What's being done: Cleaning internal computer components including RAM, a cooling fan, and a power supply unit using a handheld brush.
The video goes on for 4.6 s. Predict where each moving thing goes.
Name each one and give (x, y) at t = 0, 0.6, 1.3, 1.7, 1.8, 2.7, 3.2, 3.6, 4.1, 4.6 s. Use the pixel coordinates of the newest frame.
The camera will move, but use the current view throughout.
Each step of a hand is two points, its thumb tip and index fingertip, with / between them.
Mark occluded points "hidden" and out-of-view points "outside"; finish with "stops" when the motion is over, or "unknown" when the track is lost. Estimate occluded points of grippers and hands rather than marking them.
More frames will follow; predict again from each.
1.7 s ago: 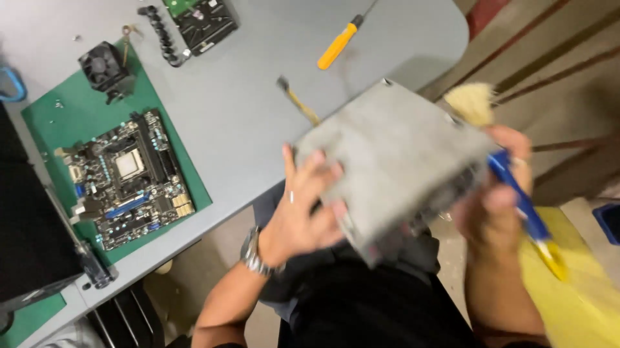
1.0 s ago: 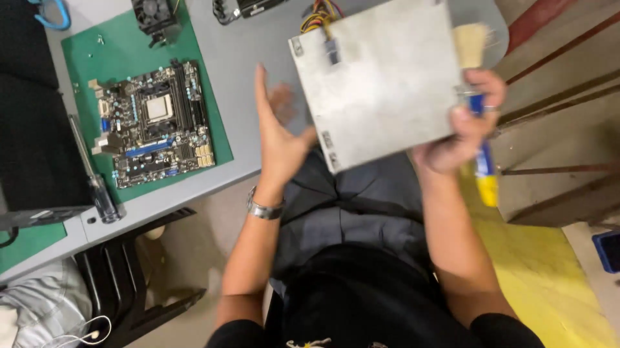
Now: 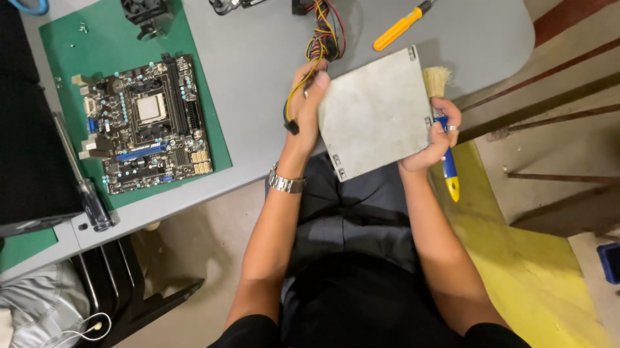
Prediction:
gray power supply unit with cables: (374, 112) (380, 123) (375, 117) (380, 119) (375, 121) (381, 114) (381, 115) (373, 81) (365, 77) (362, 85)
brush with blue and yellow handle: (445, 133) (482, 103) (446, 119) (405, 159) (428, 119) (485, 196) (461, 121) (443, 98) (509, 99) (459, 32)
left hand: (321, 82)/(324, 65) (331, 106)/(332, 90) (329, 108)/(330, 93) (320, 109)/(324, 90) (319, 108)/(328, 91) (319, 105)/(329, 92) (330, 125)/(330, 94) (352, 130)/(336, 73) (318, 63)/(351, 67) (295, 84)/(352, 67)
right hand: (438, 127)/(434, 105) (456, 79)/(432, 89) (413, 118)/(426, 150) (371, 138)/(402, 158) (364, 98)/(357, 110) (431, 187)/(415, 182) (447, 97)/(449, 86) (442, 82)/(445, 63) (495, 61)/(462, 83) (423, 11)/(444, 66)

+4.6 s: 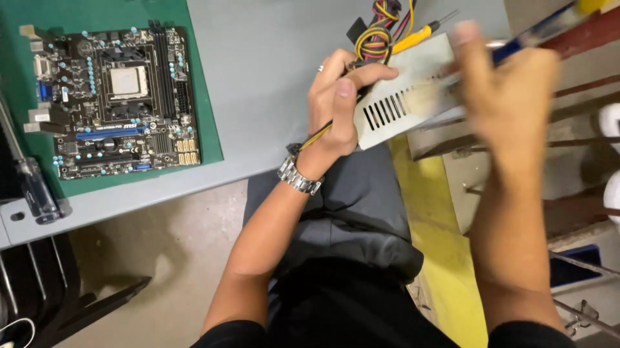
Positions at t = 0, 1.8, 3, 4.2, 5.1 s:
gray power supply unit with cables: (409, 93) (410, 91) (418, 90) (426, 88) (427, 89)
brush with blue and yellow handle: (499, 56) (463, 103) (521, 71) (529, 62) (570, 43)
left hand: (345, 81)/(393, 72) (339, 83)/(396, 65) (337, 81)/(389, 68) (334, 90)/(393, 62) (341, 81)/(391, 62)
right hand: (466, 29)/(478, 86) (433, 63)/(409, 104) (485, 48)/(473, 91) (493, 51)/(466, 91) (496, 24)/(488, 44)

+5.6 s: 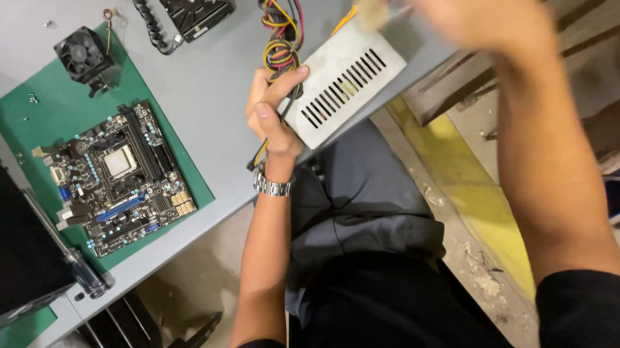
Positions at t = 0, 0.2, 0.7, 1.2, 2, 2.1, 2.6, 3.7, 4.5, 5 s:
gray power supply unit with cables: (343, 83) (337, 82) (342, 84) (333, 89) (334, 74) (332, 72) (317, 75) (299, 124) (305, 167) (309, 175)
brush with blue and yellow handle: (397, 10) (418, 55) (484, 12) (374, 236) (353, 199) (372, 203) (371, 182) (374, 120) (407, 107) (419, 122)
left hand: (258, 108)/(302, 75) (257, 110)/(302, 73) (309, 122)/(304, 69) (347, 113)/(303, 96) (356, 100)/(308, 62) (356, 101)/(307, 65) (348, 107)/(300, 74) (253, 152)/(203, 96) (252, 190)/(236, 135) (240, 180)/(239, 129)
right hand: (388, 25)/(383, 41) (361, 65)/(357, 85) (446, 0)/(452, 30) (350, 211)/(344, 209) (337, 187)/(336, 179) (353, 193)/(345, 183) (360, 172)/(361, 172) (341, 127)/(363, 96) (385, 102)/(387, 127) (405, 118)/(394, 125)

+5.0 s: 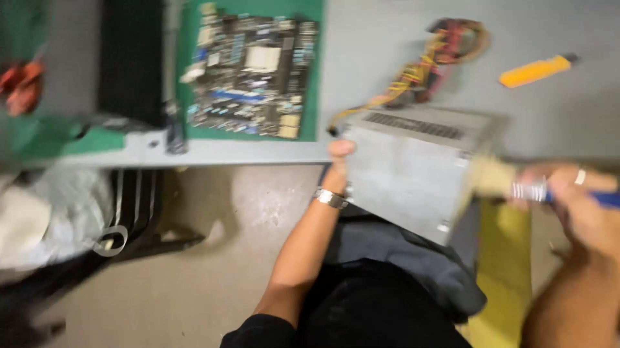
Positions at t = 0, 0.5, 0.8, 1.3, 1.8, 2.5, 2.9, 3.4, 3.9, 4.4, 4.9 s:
gray power supply unit with cables: (418, 172) (379, 157) (375, 154) (372, 132) (372, 104) (376, 107) (380, 104) (379, 95) (373, 98) (375, 103) (376, 97)
brush with blue and yellow handle: (557, 191) (566, 195) (501, 229) (466, 282) (406, 245) (388, 254) (389, 217) (404, 224) (385, 217) (413, 225) (405, 220)
left hand: (358, 136)/(383, 94) (346, 122)/(372, 98) (345, 115)/(370, 96) (334, 106)/(354, 93) (323, 103)/(343, 94) (319, 106)/(338, 96) (319, 107)/(340, 101) (323, 106)/(349, 95) (321, 101)/(345, 91) (322, 101)/(348, 85) (323, 101)/(347, 86)
right hand: (548, 180)/(522, 179) (517, 181)/(485, 160) (448, 235)/(434, 233) (422, 269)/(421, 243) (387, 225)/(392, 222) (356, 224)/(356, 225) (374, 211)/(390, 193) (384, 203)/(390, 185) (365, 196)/(368, 192) (397, 201)/(401, 186) (383, 195)/(396, 173)

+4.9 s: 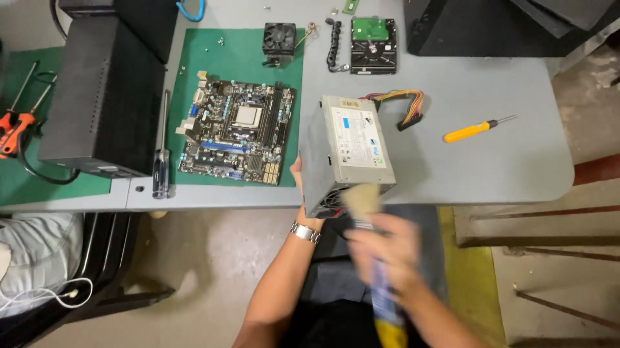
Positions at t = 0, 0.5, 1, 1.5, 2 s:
brush with blue and yellow handle: (376, 263) (398, 258) (400, 271) (401, 263) (370, 272)
left hand: (301, 157)/(321, 145) (291, 155)/(318, 143) (288, 160)/(313, 146) (291, 160)/(317, 143) (299, 160)/(317, 150)
right hand: (355, 240)/(366, 220) (358, 224)/(367, 209) (374, 244)/(365, 236) (372, 233)/(365, 232) (340, 235)/(335, 232)

